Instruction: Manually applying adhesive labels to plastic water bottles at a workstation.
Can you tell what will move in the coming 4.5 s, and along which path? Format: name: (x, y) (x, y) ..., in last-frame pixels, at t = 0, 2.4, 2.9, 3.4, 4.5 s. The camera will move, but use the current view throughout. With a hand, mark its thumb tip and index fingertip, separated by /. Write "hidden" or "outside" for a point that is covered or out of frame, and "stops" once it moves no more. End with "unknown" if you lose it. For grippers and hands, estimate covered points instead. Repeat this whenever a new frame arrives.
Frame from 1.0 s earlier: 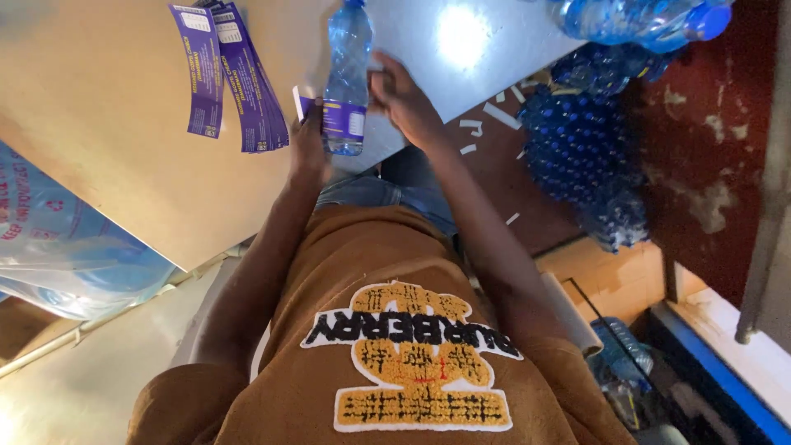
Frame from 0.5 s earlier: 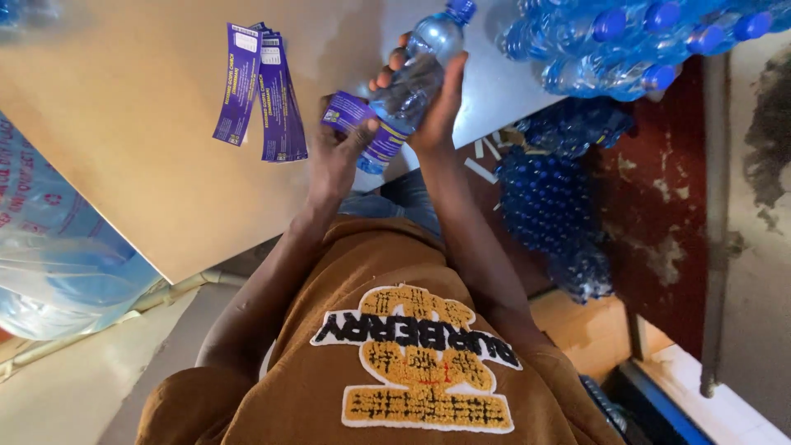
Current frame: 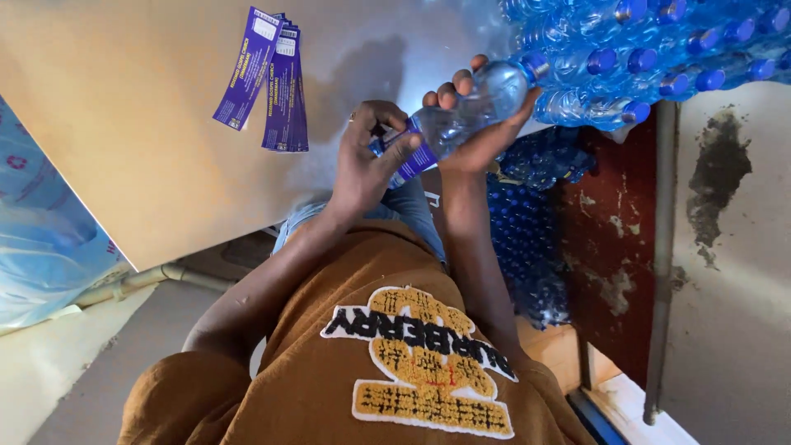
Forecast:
purple adhesive label: (248, 68) (246, 74) (280, 78) (399, 98) (463, 188)
right hand: (539, 91)/(478, 68) (272, 35)/(279, 12) (328, 42)/(319, 28) (420, 92)/(412, 72) (478, 177)/(477, 171)

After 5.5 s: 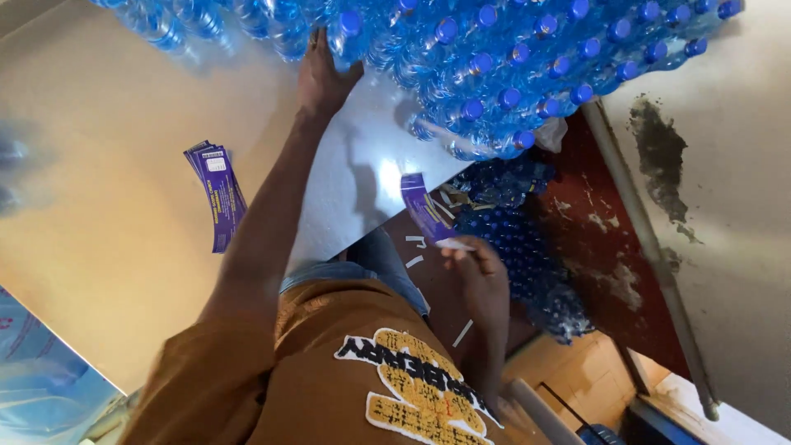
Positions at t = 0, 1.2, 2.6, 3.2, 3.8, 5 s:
clear water bottle with blue cap: (336, 47) (285, 157) (337, 166) (337, 166) (337, 166) (308, 174)
purple adhesive label: (428, 213) (462, 201) (336, 210) (328, 208) (327, 208) (298, 209)
left hand: (362, 65)/(323, 33) (316, 195)/(285, 170) (327, 190)/(317, 200) (318, 190)/(313, 197) (312, 194)/(312, 199) (283, 195)/(280, 201)
right hand: (462, 254)/(453, 241) (478, 257)/(529, 235) (375, 208)/(378, 207) (375, 206)/(374, 208) (361, 203)/(357, 206) (320, 166)/(318, 160)

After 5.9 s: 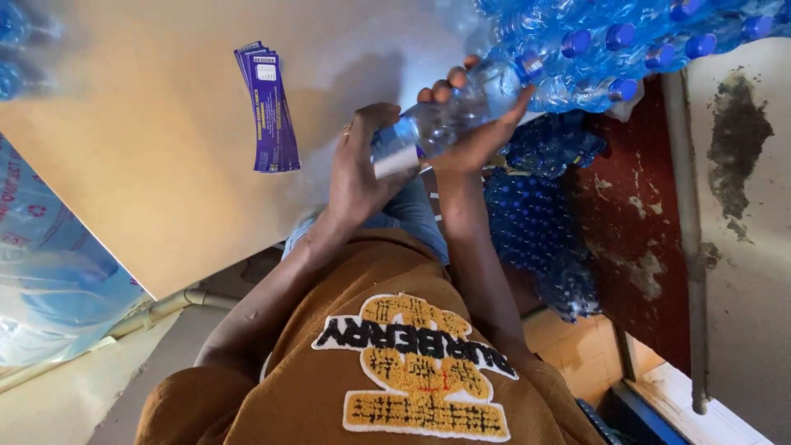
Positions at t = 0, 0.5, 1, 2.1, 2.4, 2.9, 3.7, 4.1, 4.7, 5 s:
clear water bottle with blue cap: (455, 114) (472, 132) (464, 150) hidden hidden hidden hidden hidden hidden hidden
purple adhesive label: (395, 148) (411, 159) (417, 200) hidden hidden hidden hidden hidden hidden hidden
purple adhesive label: (269, 111) (269, 111) (269, 111) (269, 111) (269, 111) (251, 106) (384, 100) (422, 139) (449, 103) (422, 43)
white backing paper strip: hidden hidden hidden hidden hidden hidden hidden hidden (467, 161) (415, 205)
left hand: (428, 163)/(397, 124) (437, 174)/(409, 149) (422, 170)/(408, 155) (16, 57)/outside (38, 68)/outside (172, 58)/(154, 42) (381, 89)/(385, 89) (411, 111)/(419, 100) (427, 96)/(433, 92) (412, 42)/(410, 27)
right hand: (532, 84)/(473, 61) (546, 106)/(492, 84) (531, 102)/(476, 91) (345, 130)/(348, 109) (277, 76)/(282, 48) (280, 56)/(265, 41) (411, 81)/(393, 66) (456, 134)/(470, 122) (474, 170)/(484, 156) (447, 208)/(459, 197)

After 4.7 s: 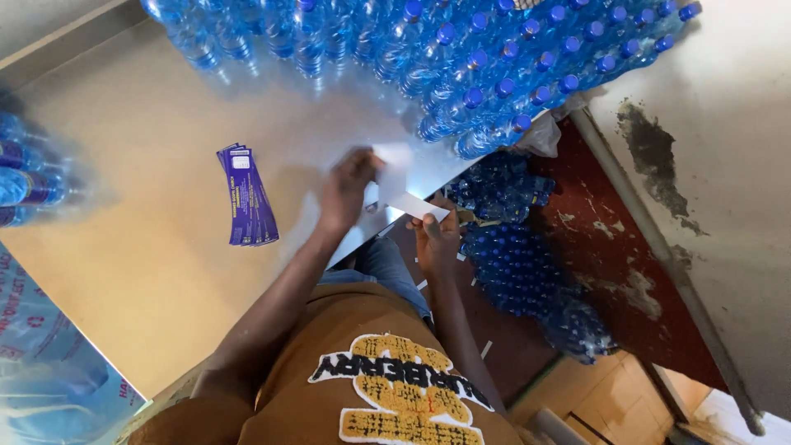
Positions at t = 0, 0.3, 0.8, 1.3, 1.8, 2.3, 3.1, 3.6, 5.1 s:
clear water bottle with blue cap: hidden hidden (453, 117) (453, 117) (456, 108) (369, 184) (365, 179) (365, 179) (339, 187)
purple adhesive label: (391, 163) (354, 121) (428, 206) (557, 244) (640, 237) (413, 152) (357, 224) (352, 222) (329, 223)
white backing paper strip: (420, 208) (392, 262) hidden hidden hidden hidden hidden hidden hidden
left hand: (373, 162)/(377, 158) (348, 122)/(345, 114) (438, 210)/(437, 198) (417, 206)/(414, 208) (461, 132)/(444, 98) (382, 186)/(357, 175) (355, 197)/(345, 206) (353, 196)/(342, 204) (317, 213)/(322, 214)
right hand: (427, 213)/(434, 202) (420, 259)/(430, 248) (435, 212)/(434, 205) (590, 271)/(602, 264) (641, 263)/(637, 258) (449, 181)/(459, 174) (389, 221)/(391, 221) (389, 217)/(387, 219) (358, 199)/(353, 201)

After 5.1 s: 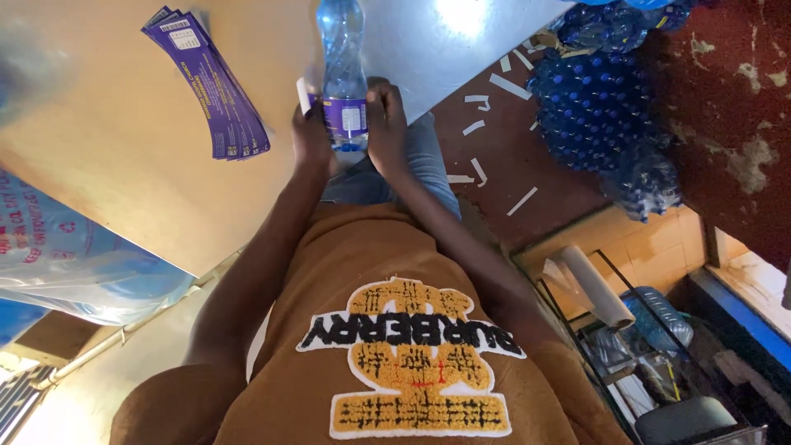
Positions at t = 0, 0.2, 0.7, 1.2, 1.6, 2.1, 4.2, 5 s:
clear water bottle with blue cap: (344, 68) (332, 70) (341, 59) (378, 67) (426, 88) (429, 130) (31, 171) hidden
purple adhesive label: (339, 115) (330, 115) (325, 109) (331, 122) (359, 137) (387, 189) hidden hidden
purple adhesive label: (211, 87) (211, 87) (211, 87) (211, 87) (211, 87) (211, 87) (239, 105) (294, 98)
left hand: (320, 104)/(327, 103) (324, 109)/(330, 105) (314, 95)/(305, 102) (347, 124)/(315, 92) (385, 157)/(346, 123) (374, 163)/(362, 147) outside (283, 91)/(281, 78)
right hand: (372, 92)/(365, 93) (351, 110)/(357, 100) (326, 32)/(336, 19) (413, 43)/(364, 1) (512, 37)/(424, 29) (505, 51)/(415, 66) (213, 36)/(208, 31) (320, 94)/(314, 85)

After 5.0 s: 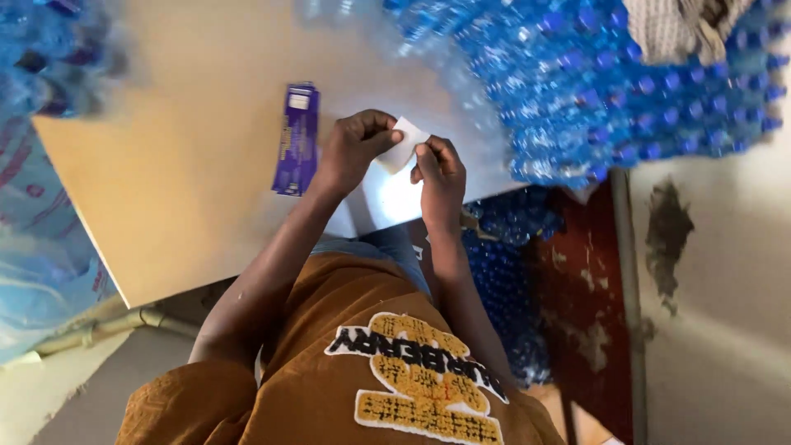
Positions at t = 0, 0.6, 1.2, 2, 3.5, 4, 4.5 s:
purple adhesive label: (402, 143) (467, 179) (485, 192) (456, 109) (666, 279) (532, 173) (418, 168)
left hand: (402, 135)/(399, 130) (449, 161)/(449, 161) (465, 190)/(465, 187) (426, 100)/(425, 99) (439, 16)/outside (418, 153)/(392, 149) (406, 168)/(396, 170)
right hand: (423, 146)/(415, 143) (475, 188)/(472, 181) (480, 184)/(473, 178) (432, 271)/(427, 279) (607, 306)/(600, 295) (525, 212)/(542, 208) (434, 189)/(442, 182)

